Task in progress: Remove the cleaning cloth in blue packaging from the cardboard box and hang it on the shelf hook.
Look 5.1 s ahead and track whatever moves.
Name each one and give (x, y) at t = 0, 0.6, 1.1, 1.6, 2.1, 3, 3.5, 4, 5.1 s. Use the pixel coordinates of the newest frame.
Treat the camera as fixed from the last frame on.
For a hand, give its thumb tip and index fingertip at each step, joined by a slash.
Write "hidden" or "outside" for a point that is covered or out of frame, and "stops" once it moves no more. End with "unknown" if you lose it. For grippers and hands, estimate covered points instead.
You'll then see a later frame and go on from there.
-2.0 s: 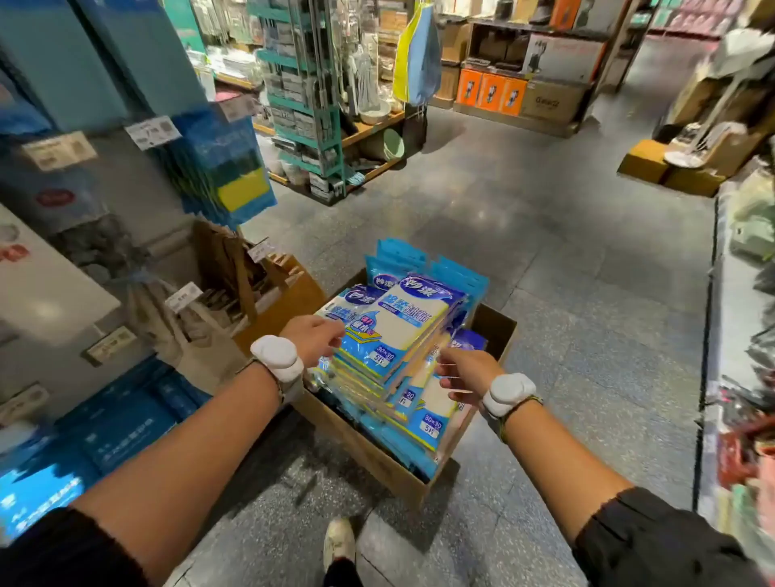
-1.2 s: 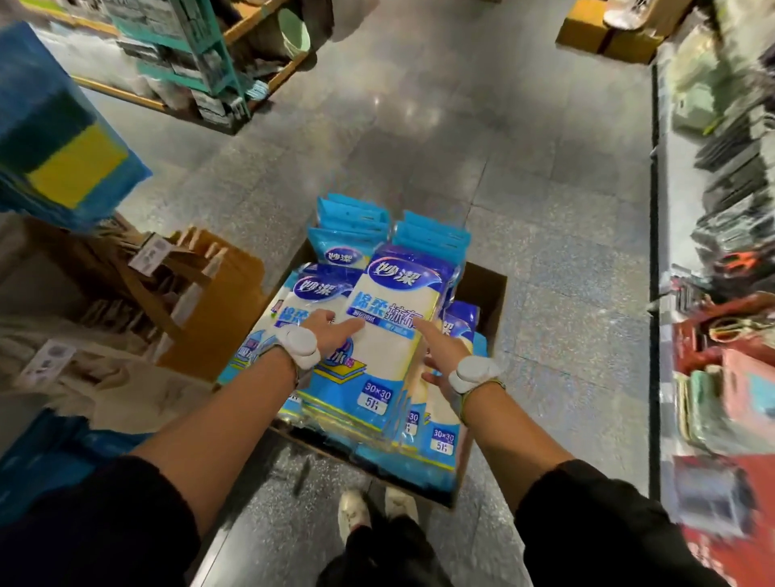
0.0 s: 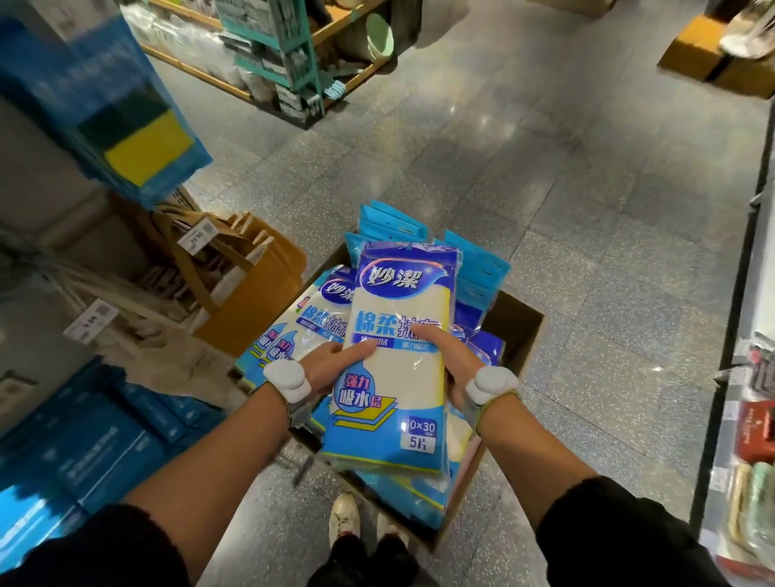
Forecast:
blue cleaning cloth pack: (395, 355) (338, 343) (172, 403) outside outside outside outside outside outside
blue cleaning cloth pack: hidden hidden (47, 386) outside outside outside outside outside outside
left hand: (377, 344)/(366, 357) (278, 306)/(307, 323) (70, 390)/(131, 388) outside outside outside outside outside outside
right hand: (408, 330)/(408, 334) (360, 301)/(353, 310) (164, 353)/(197, 350) outside outside outside outside outside outside

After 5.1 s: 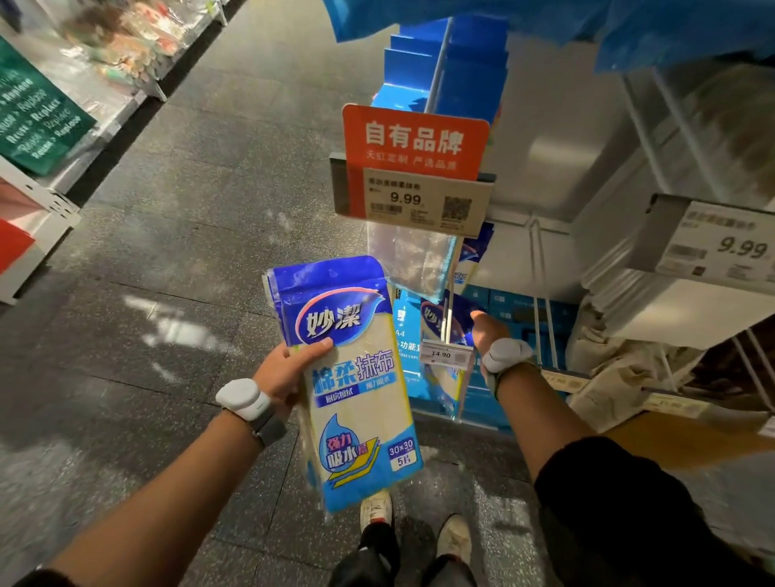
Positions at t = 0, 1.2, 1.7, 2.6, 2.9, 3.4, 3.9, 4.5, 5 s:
blue cleaning cloth pack: (351, 381) (376, 426) (426, 457) (444, 380) (447, 362) hidden hidden hidden hidden
blue cleaning cloth pack: hidden (315, 389) (332, 387) (342, 377) (343, 382) (349, 405) (376, 435) (458, 421) (445, 389)
blue cleaning cloth pack: hidden hidden hidden hidden hidden hidden (324, 321) (343, 367) (340, 377)
left hand: (335, 345)/(332, 342) (325, 340)/(356, 367) (309, 318)/(314, 351) (315, 313)/(321, 335) (317, 314)/(323, 338) (316, 332)/(335, 351) (351, 345)/(360, 356) (323, 324)/(331, 330) (325, 338)/(329, 350)
right hand: (476, 317)/(460, 323) (448, 311)/(437, 319) (465, 375)/(467, 396) (477, 339)/(476, 352) (489, 328)/(483, 325) (429, 281)/(425, 294) (434, 310)/(423, 309) (466, 375)/(476, 398) (479, 348)/(474, 359)

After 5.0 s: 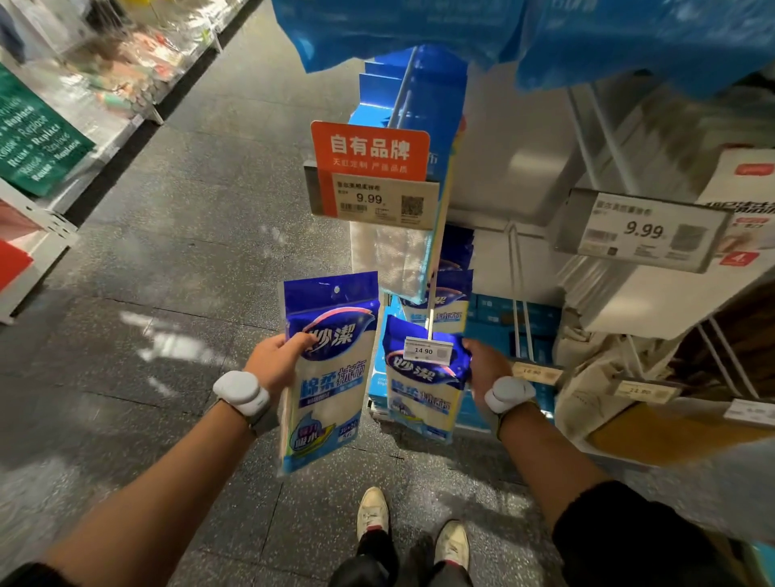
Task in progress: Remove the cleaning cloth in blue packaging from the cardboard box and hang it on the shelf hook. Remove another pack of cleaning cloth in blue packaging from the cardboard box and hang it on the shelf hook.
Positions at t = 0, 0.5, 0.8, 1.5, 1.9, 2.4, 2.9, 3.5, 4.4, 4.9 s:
blue cleaning cloth pack: (425, 381) (436, 366) (429, 315) (429, 315) (429, 315) hidden hidden hidden hidden hidden
blue cleaning cloth pack: (327, 373) (334, 386) (330, 408) (408, 401) (421, 360) (423, 354) (437, 314) hidden hidden hidden
left hand: (312, 336)/(316, 348) (316, 357)/(318, 363) (317, 375)/(318, 382) (373, 376)/(378, 386) (386, 329)/(391, 345) (390, 321)/(382, 323) (378, 323)/(382, 329) (492, 339)/(495, 352) outside outside
right hand: (460, 345)/(455, 356) (458, 319)/(451, 328) (463, 345)/(459, 350) (437, 375)/(441, 393) (454, 330)/(451, 346) (456, 342)/(458, 342) (458, 295)/(450, 299) (541, 318)/(527, 325) outside outside

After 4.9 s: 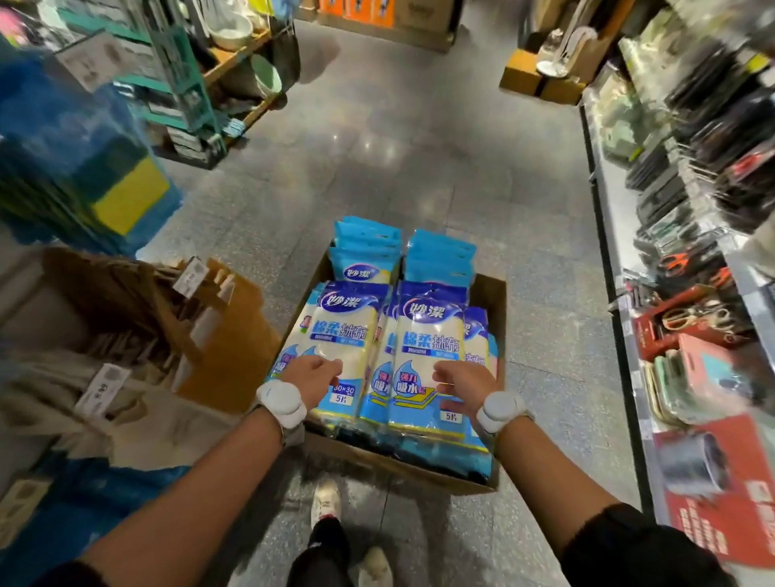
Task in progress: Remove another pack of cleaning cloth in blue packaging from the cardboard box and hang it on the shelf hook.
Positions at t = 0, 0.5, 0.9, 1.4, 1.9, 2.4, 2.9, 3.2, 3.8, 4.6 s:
blue cleaning cloth pack: (339, 346) (336, 337) (340, 345) (329, 321) (383, 350) (362, 329) (333, 331) (323, 333) (137, 336) outside
blue cleaning cloth pack: (429, 359) (427, 351) (421, 353) (415, 345) hidden hidden hidden hidden hidden hidden
blue cleaning cloth pack: (477, 351) (477, 351) (477, 351) (477, 351) (477, 351) (462, 363) (457, 355) (367, 307) (245, 359) outside
left hand: (338, 358)/(338, 376) (332, 330)/(323, 332) (334, 330)/(323, 337) (319, 287)/(313, 309) (368, 330)/(363, 347) (359, 298)/(356, 310) (329, 304)/(325, 311) (311, 297)/(308, 306) (148, 323)/(193, 323) outside
right hand: (437, 367)/(434, 373) (451, 354)/(460, 358) (435, 351)/(449, 362) (426, 343)/(435, 354) (406, 326)/(413, 350) (418, 313)/(411, 334) (431, 346)/(447, 343) (369, 301)/(370, 285) (221, 349)/(215, 336) outside

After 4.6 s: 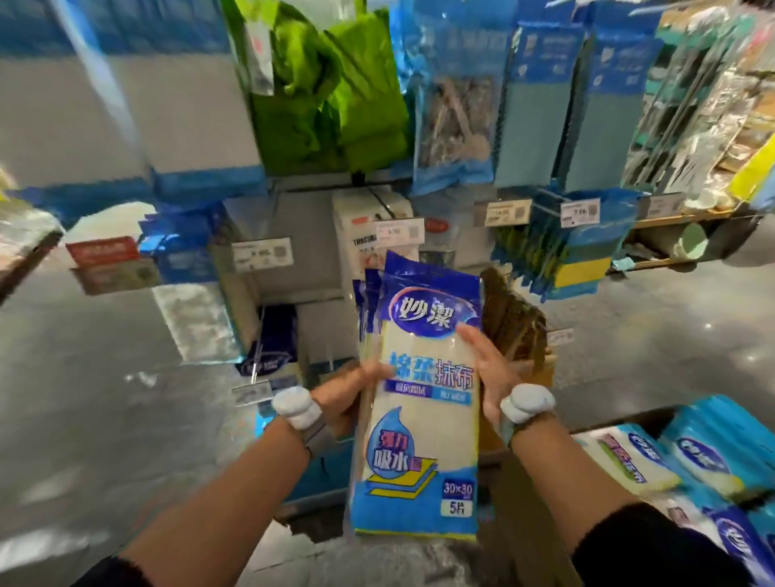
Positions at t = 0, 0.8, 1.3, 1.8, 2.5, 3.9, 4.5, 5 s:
blue cleaning cloth pack: (372, 333) (157, 346) (156, 431) (144, 428) (148, 424) (161, 423) (185, 422) (275, 429)
blue cleaning cloth pack: hidden hidden hidden hidden hidden hidden (142, 387) (146, 416)
blue cleaning cloth pack: (424, 393) (152, 456) (191, 415) (243, 430) (248, 433) (209, 350) hidden hidden
left hand: (404, 371)/(403, 382) (171, 333)/(174, 355) (150, 332)/(167, 352) (95, 344)/(111, 363) (112, 345)/(122, 363) (144, 350)/(146, 372) (137, 340)/(151, 374) (119, 349)/(131, 376)
right hand: (456, 329)/(446, 331) (243, 331)/(245, 344) (260, 335)/(253, 345) (280, 388)/(282, 407) (290, 396)/(297, 400) (252, 339)/(247, 352) (231, 364)/(226, 365) (285, 401)/(283, 413)

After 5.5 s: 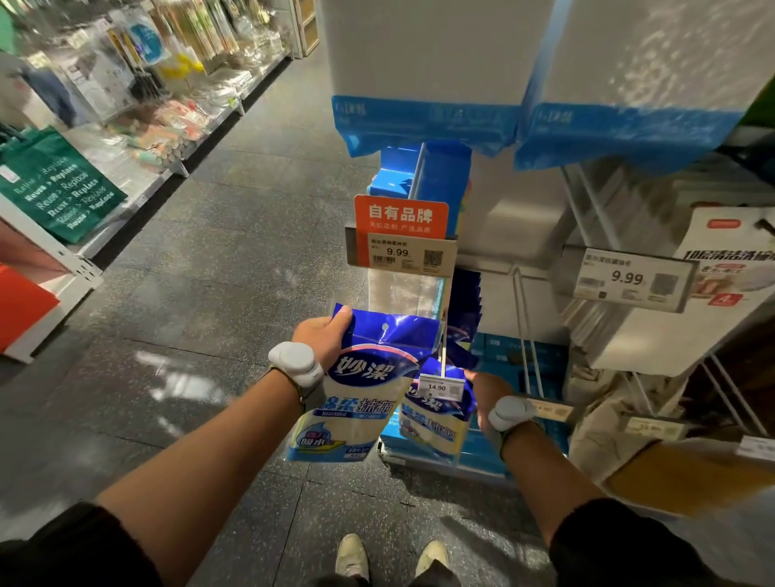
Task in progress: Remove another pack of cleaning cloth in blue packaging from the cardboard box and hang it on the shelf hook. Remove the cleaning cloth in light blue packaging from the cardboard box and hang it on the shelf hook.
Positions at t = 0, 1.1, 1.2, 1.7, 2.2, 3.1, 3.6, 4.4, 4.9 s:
blue cleaning cloth pack: (361, 387) (392, 409) (396, 414) (467, 463) (441, 416) hidden hidden hidden hidden
left hand: (347, 305)/(342, 340) (379, 334)/(376, 347) (382, 345)/(378, 358) (376, 355)/(379, 366) (382, 350)/(386, 360) (489, 377)/(488, 391) (694, 540)/(677, 561) outside outside
right hand: (460, 371)/(461, 385) (438, 359)/(427, 361) (438, 370)/(426, 376) (475, 414)/(481, 426) (465, 380)/(462, 390) (536, 366)/(530, 377) outside outside outside

